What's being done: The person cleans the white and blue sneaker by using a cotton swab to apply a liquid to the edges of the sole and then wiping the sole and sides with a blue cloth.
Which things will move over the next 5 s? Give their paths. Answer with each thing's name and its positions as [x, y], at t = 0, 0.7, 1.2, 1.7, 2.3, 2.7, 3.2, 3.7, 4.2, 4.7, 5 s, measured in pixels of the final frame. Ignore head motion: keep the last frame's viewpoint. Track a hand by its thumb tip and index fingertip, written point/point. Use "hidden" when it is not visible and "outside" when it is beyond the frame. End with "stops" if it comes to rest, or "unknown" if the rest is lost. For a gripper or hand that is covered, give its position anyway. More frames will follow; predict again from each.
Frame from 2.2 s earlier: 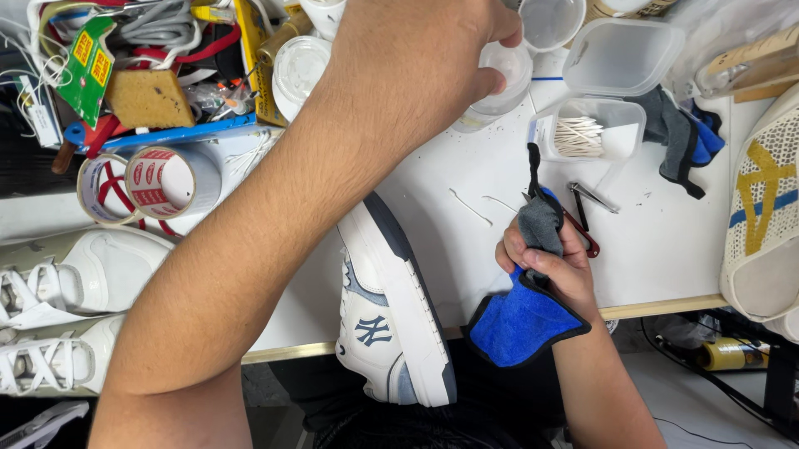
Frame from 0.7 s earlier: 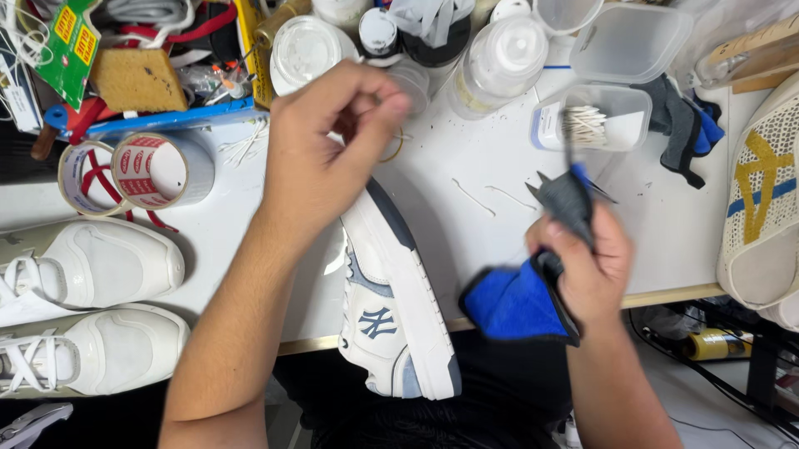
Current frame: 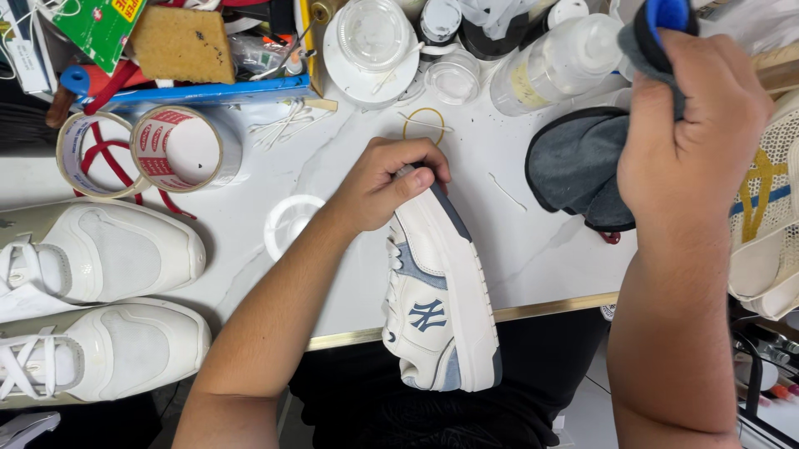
white and blue NY sneaker: [441, 284] [451, 285] [453, 288] [452, 289] [449, 289] [445, 289] [441, 291] [437, 291] [424, 288] [449, 303] [453, 303]
blue and grey cloth: [602, 131] [541, 257] [512, 241] [518, 235] [529, 240] [526, 234] [529, 235] [538, 237] [510, 280] [548, 269] [553, 255]
left hand: [430, 175]/[438, 181] [417, 165]/[422, 175] [427, 161]/[418, 173] [432, 162]/[425, 174] [438, 156]/[419, 175] [436, 161]/[422, 175] [438, 158]/[419, 174] [430, 159]/[423, 173] [417, 170]/[425, 183] [447, 170]/[415, 188] [457, 171]/[421, 189]
right hand: [654, 103]/[648, 62] [537, 263]/[541, 233] [489, 254]/[496, 231] [488, 260]/[495, 232] [492, 271]/[499, 249] [485, 273]/[490, 242] [478, 268]/[486, 244] [486, 284]/[490, 252] [492, 298]/[480, 278] [492, 283]/[502, 267] [491, 254]/[497, 240]

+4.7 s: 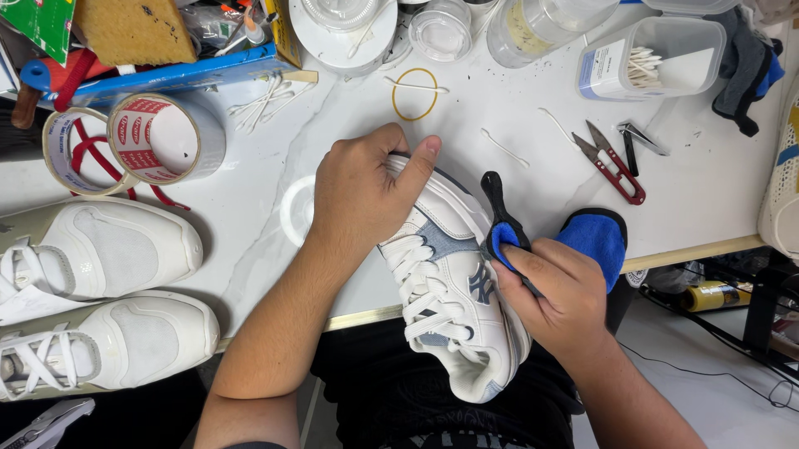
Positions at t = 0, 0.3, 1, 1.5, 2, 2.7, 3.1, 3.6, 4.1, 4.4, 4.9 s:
white and blue NY sneaker: [452, 284] [456, 284] [460, 283] [442, 296] [417, 314] [419, 318] [421, 318] [417, 314] [411, 318] stops
blue and grey cloth: [556, 247] [560, 231] [581, 226] [564, 258] [544, 265] [561, 241] [568, 241] [549, 252] [664, 68] [644, 70] [642, 69]
left hand: [436, 145]/[406, 167] [448, 145]/[413, 166] [475, 149]/[428, 166] [437, 187]/[435, 180] [438, 214]/[435, 206] [444, 207]/[463, 208] [447, 209]/[463, 210] [440, 210]/[455, 209] [416, 214]/[438, 222] stops
right hand: [494, 264]/[504, 247] [492, 233]/[498, 218] [500, 233]/[498, 210] [485, 282]/[488, 263] [467, 305]/[467, 290] [474, 270]/[477, 251] [479, 278]/[478, 256] [532, 253]/[531, 232] [703, 52]/outside [693, 49]/outside [693, 40]/outside

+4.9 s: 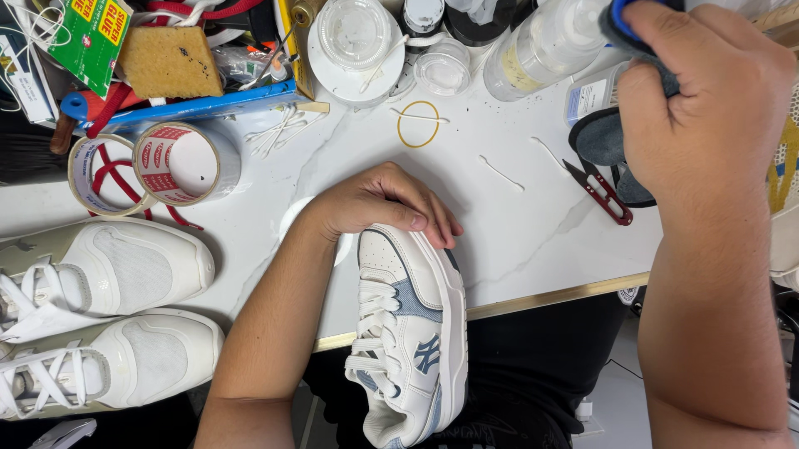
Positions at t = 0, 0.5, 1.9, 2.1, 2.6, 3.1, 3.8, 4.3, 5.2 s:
blue and grey cloth: [621, 106] [626, 124] [525, 268] [525, 269] [525, 265] [529, 261] [524, 263] [524, 261] [517, 296]
left hand: [417, 232]/[436, 242] [422, 237]/[432, 244] [437, 218]/[447, 236] [440, 220]/[449, 234] [441, 219]/[450, 233] [443, 220]/[452, 234] [440, 220]/[453, 235] [441, 220]/[452, 234] [431, 221]/[447, 235]
right hand: [664, 82]/[637, 30] [646, 116]/[657, 77] [456, 309]/[462, 298] [457, 310]/[462, 302] [458, 292]/[464, 285] [454, 294]/[464, 283] [454, 323]/[465, 305] [455, 301]/[465, 288] [519, 311]/[504, 304]

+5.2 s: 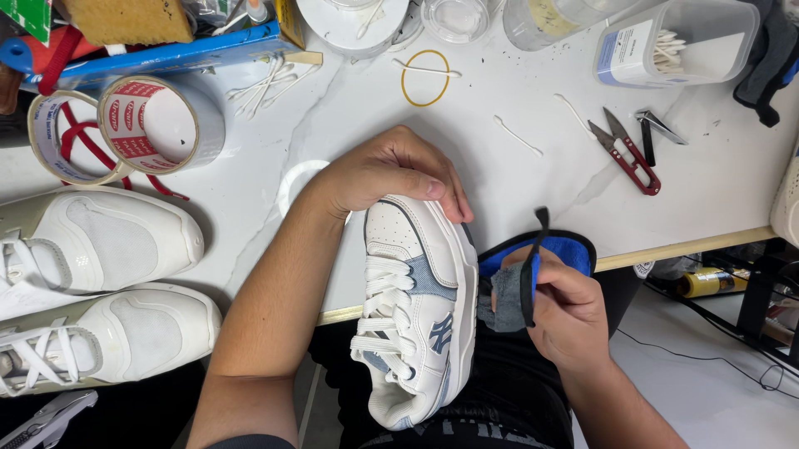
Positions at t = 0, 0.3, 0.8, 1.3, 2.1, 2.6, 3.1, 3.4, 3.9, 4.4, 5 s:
white and blue NY sneaker: [418, 307] [418, 309] [419, 306] [415, 305] [417, 306] [415, 308] [411, 305] [409, 304] [403, 298] [400, 300] [404, 308]
blue and grey cloth: [527, 277] [522, 291] [517, 272] [515, 270] [517, 266] [522, 270] [517, 273] [515, 268] [527, 273] [596, 256] [667, 209]
left hand: [436, 197]/[453, 212] [435, 199]/[453, 214] [451, 188]/[461, 208] [445, 191]/[459, 207] [442, 191]/[460, 205] [437, 196]/[456, 210] [429, 192]/[451, 206] [429, 194]/[453, 208] [393, 192]/[420, 211] [386, 188]/[408, 210] [403, 184]/[421, 207]
right hand: [529, 293]/[513, 285] [510, 297]/[530, 266] [481, 276]/[474, 280] [477, 273]/[476, 289] [478, 270]/[473, 286] [473, 279]/[474, 295] [472, 278]/[467, 294] [469, 270]/[473, 289] [537, 261]/[522, 254] [658, 233]/[632, 236] [732, 149]/[793, 135]

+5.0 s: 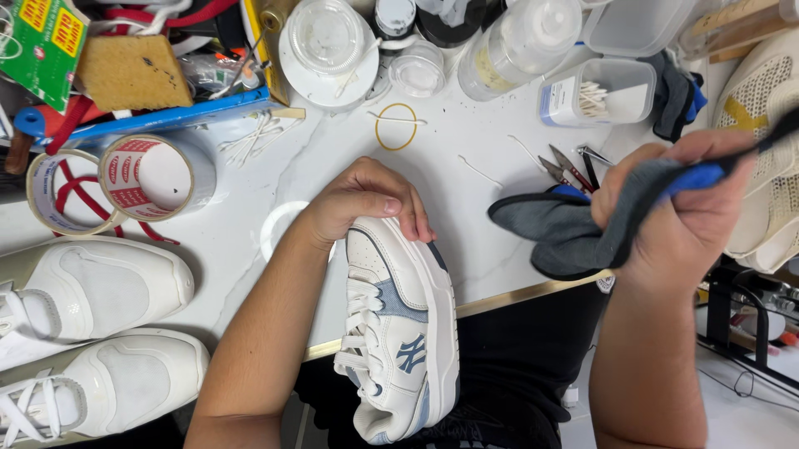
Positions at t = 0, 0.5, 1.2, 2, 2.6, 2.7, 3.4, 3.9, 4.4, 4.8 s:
blue and grey cloth: [605, 218] [597, 124] [586, 117] [579, 117] [511, 257] [499, 275] [485, 284] [485, 290] [484, 292] [482, 282]
left hand: [391, 214]/[407, 234] [391, 215]/[407, 230] [392, 214]/[408, 229] [392, 215]/[408, 232] [404, 193]/[413, 221] [405, 193]/[415, 222] [404, 195]/[421, 218] [411, 196]/[424, 219] [406, 200]/[423, 223] [410, 196]/[423, 216]
right hand: [642, 168]/[682, 155] [597, 16]/[600, 15] [572, 8]/outside [578, 17]/outside [530, 270]/[534, 250] [501, 283]/[504, 262] [456, 277]/[469, 277] [459, 281]/[481, 287] [454, 278]/[483, 289] [453, 270]/[481, 279]

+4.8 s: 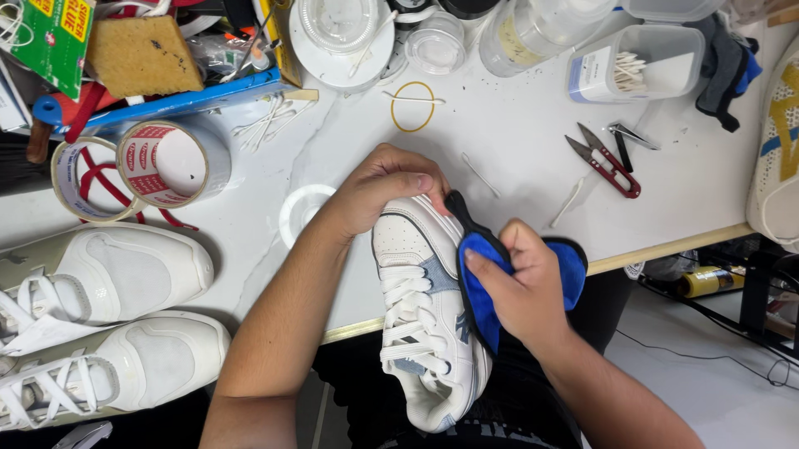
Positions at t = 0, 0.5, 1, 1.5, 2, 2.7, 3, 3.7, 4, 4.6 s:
blue and grey cloth: [502, 274] [502, 281] [503, 289] [504, 291] [496, 281] [500, 293] [503, 306] [535, 296] [526, 305] [502, 280]
left hand: [427, 185]/[441, 206] [420, 191]/[438, 213] [415, 196]/[431, 213] [416, 199]/[432, 215] [423, 202]/[435, 218] [423, 207]/[435, 219] [419, 211]/[419, 221] [398, 217]/[417, 232] [396, 217]/[408, 235] [422, 201]/[420, 225]
right hand: [471, 261]/[500, 271] [472, 268]/[501, 280] [474, 282]/[502, 295] [473, 284]/[503, 297] [471, 273]/[498, 286] [472, 282]/[503, 294] [472, 299]/[507, 310] [548, 275]/[529, 278] [527, 294]/[516, 289] [464, 293]/[497, 295]

